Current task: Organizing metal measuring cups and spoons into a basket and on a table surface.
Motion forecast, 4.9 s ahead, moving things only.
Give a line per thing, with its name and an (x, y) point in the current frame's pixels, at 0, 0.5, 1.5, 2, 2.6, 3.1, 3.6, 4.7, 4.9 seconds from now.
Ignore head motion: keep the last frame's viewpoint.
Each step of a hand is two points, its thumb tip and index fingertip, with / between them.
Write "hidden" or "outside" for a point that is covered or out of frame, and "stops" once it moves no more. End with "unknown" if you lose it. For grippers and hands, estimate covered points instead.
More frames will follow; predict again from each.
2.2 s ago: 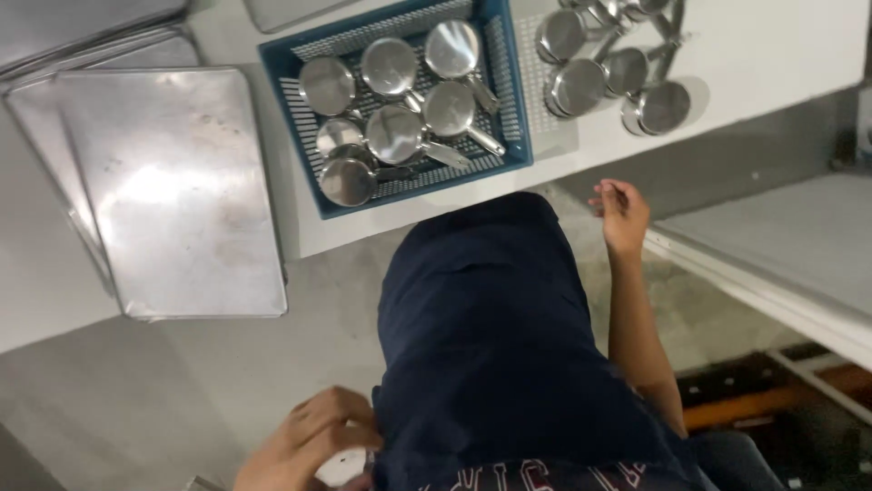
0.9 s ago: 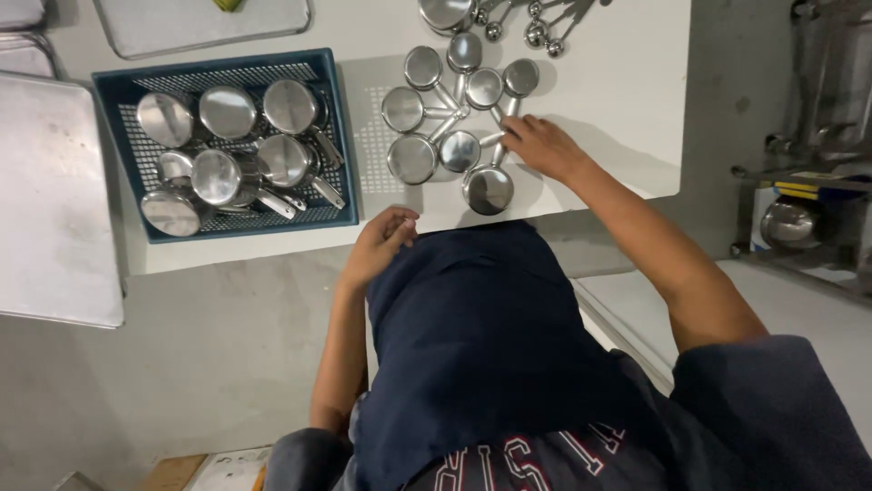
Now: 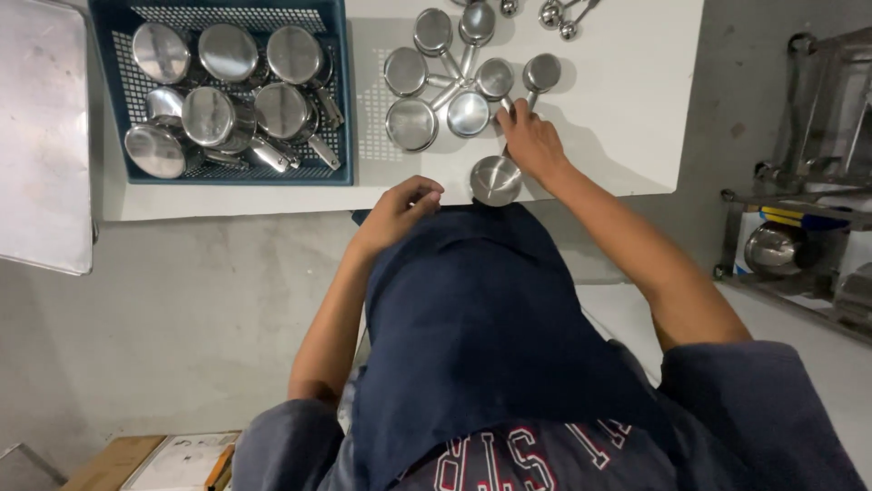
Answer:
steel measuring cup set on a ring: (499, 123) (503, 120) (511, 114) (538, 122) (551, 110) (539, 114) (551, 114) (561, 109) (556, 107)
left hand: (436, 199)/(440, 194) (458, 205)/(458, 202) (466, 145)/(460, 135) (490, 134)/(480, 127) (488, 132)/(489, 117) (480, 126)/(472, 118) (530, 94)/(524, 82) (547, 93)/(550, 89) (525, 93)/(527, 87)
right hand: (514, 136)/(508, 113) (525, 146)/(533, 122) (520, 139)/(492, 135) (545, 147)/(517, 155) (552, 135)/(550, 134) (546, 144)/(536, 142) (541, 151)/(531, 143) (546, 150)/(523, 151) (538, 154)/(524, 152)

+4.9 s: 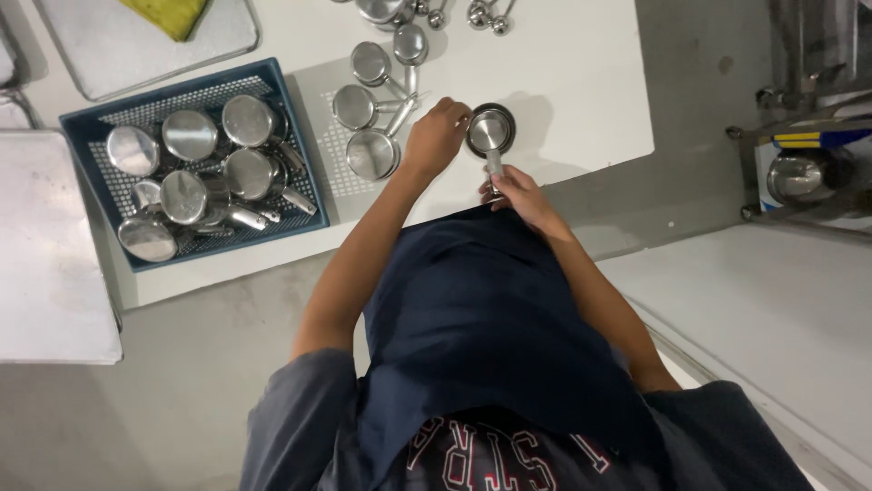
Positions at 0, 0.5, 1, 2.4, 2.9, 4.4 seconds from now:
steel measuring cup set on a ring: (490, 135) (451, 149) (244, 235) (127, 180) (239, 182) (230, 196)
nested steel measuring cups: (187, 198) (187, 198) (187, 198) (187, 198) (196, 217) (200, 241)
left hand: (467, 123)/(468, 117) (423, 180)/(424, 177) (230, 228)/(255, 214) (103, 147)/(99, 145) (188, 256)/(167, 187) (208, 276)/(170, 209)
right hand: (496, 174)/(485, 174) (467, 172)/(465, 188) (305, 243)/(324, 253) (189, 210)/(200, 197) (277, 217)/(286, 208) (258, 219)/(245, 163)

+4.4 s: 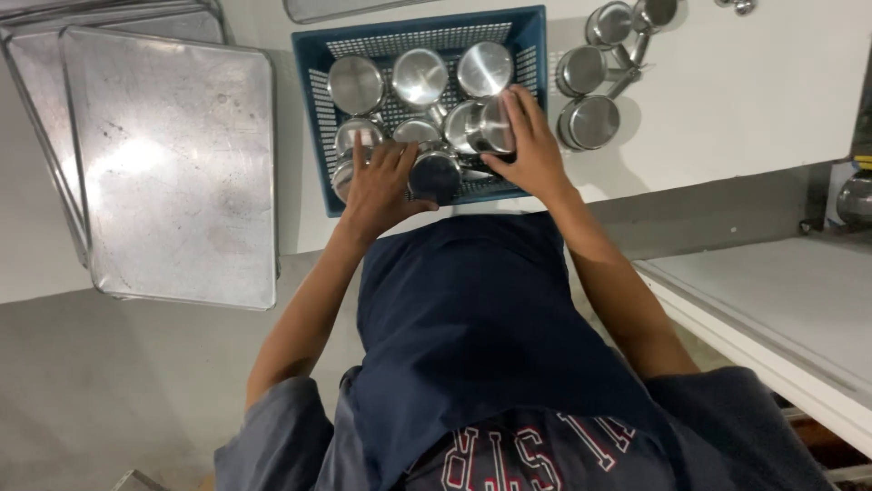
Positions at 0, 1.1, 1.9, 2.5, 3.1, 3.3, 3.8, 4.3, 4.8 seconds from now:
steel measuring cup set on a ring: (497, 125) (486, 69) stops
steel measuring cup set on a ring: (605, 71) (562, 62) (558, 63) (565, 66) (639, 39) (631, 57) (618, 72) stops
nested steel measuring cups: (435, 176) (406, 133) stops
left hand: (437, 212)/(416, 139) (539, 137)/(533, 110) (588, 137)/(579, 127) (582, 149)/(571, 145) (599, 102)/(579, 78) (586, 93)/(567, 89) (565, 97)/(545, 99) (592, 36)/(579, 39) (587, 57)/(573, 36)
right hand: (483, 159)/(502, 95) (583, 84)/(580, 64) (571, 95)/(563, 80) (601, 65)/(603, 61) (638, 77)/(624, 66) (628, 95)/(614, 83) (640, 88)/(619, 95) (642, 91)/(623, 92) (652, 84)/(633, 88)

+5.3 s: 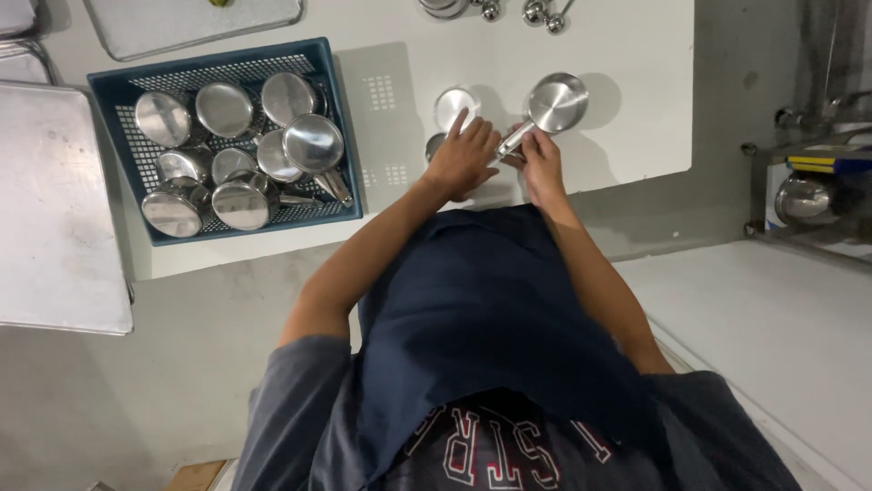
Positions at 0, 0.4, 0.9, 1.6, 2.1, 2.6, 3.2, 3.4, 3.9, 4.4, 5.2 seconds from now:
steel measuring cup set on a ring: (507, 125) (504, 143) (501, 146) (495, 144) (484, 134) (486, 116) (504, 124) (499, 127) (500, 139) (494, 143) (503, 131)
left hand: (497, 176)/(494, 134) (494, 145)/(476, 149) (479, 137)/(474, 136) (464, 152)/(470, 138) (424, 149)/(431, 144) (454, 136)/(460, 125) (471, 136)/(486, 104) (466, 138)/(493, 106) (464, 136)/(475, 111) (454, 172)/(453, 163) (454, 158)/(455, 158)
right hand: (528, 134)/(516, 127) (521, 127)/(507, 120) (509, 190)/(515, 151) (492, 194)/(496, 155) (474, 161)/(469, 122) (469, 141)/(465, 112) (485, 129)/(473, 123) (506, 132)/(501, 120) (513, 183)/(509, 154) (499, 194)/(496, 182) (477, 172)/(475, 147)

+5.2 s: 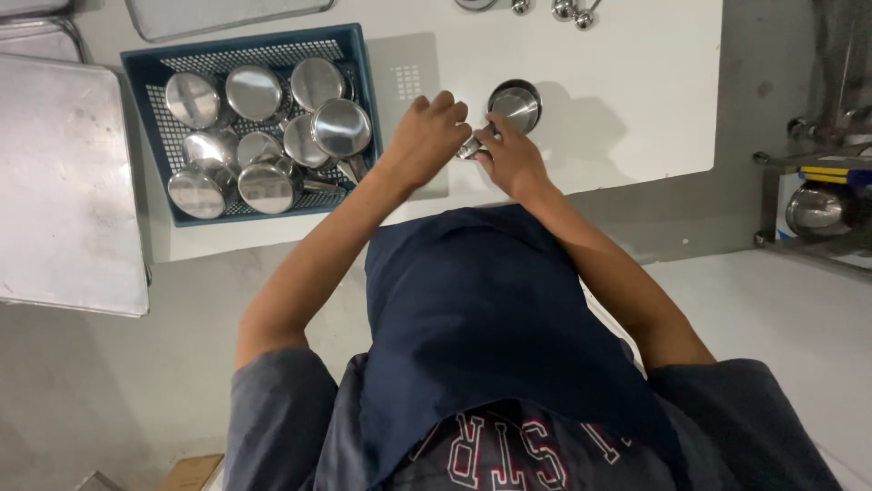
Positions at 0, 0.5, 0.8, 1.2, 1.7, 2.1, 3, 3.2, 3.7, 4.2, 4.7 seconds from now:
steel measuring cup set on a ring: (505, 117) (504, 106) (505, 104) (512, 104) (503, 99) (493, 106) (501, 107) (501, 108) (506, 117) (464, 127) (446, 138)
left hand: (454, 142)/(455, 142) (475, 98)/(485, 76) (497, 94)/(501, 68) (491, 161)/(493, 142) (478, 141)/(476, 142) (477, 145)/(470, 148) (495, 138)/(495, 135) (490, 143)/(485, 142) (485, 183)/(478, 176) (486, 186)/(486, 177) (427, 130)/(438, 120)
right hand: (477, 159)/(477, 133) (478, 147)/(501, 94) (515, 107)/(532, 76) (534, 129)/(545, 116) (489, 182)/(485, 181) (469, 181)/(477, 164) (512, 150)/(510, 144) (510, 143)/(501, 148) (497, 140)/(488, 149) (488, 133)/(476, 145) (470, 181)/(471, 193)

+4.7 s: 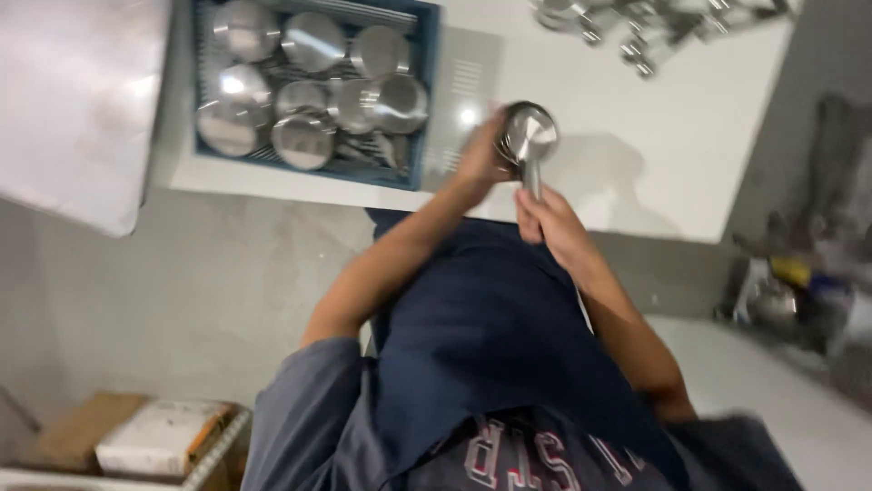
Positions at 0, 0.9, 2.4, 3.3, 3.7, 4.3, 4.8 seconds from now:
steel measuring cup set on a ring: (527, 136) (265, 102) outside outside stops
steel measuring cup set on a ring: (559, 11) (559, 11) (559, 11) (559, 11) (559, 11) outside outside
left hand: (500, 125)/(508, 120) (291, 133)/(286, 66) (231, 56)/outside (417, 93)/(420, 74) (520, 87)/(524, 63) (474, 155)/(469, 143) (478, 147)/(475, 138)
right hand: (525, 187)/(521, 199) (347, 144)/(346, 164) (270, 72)/(282, 52) (531, 115)/(529, 110) outside outside outside

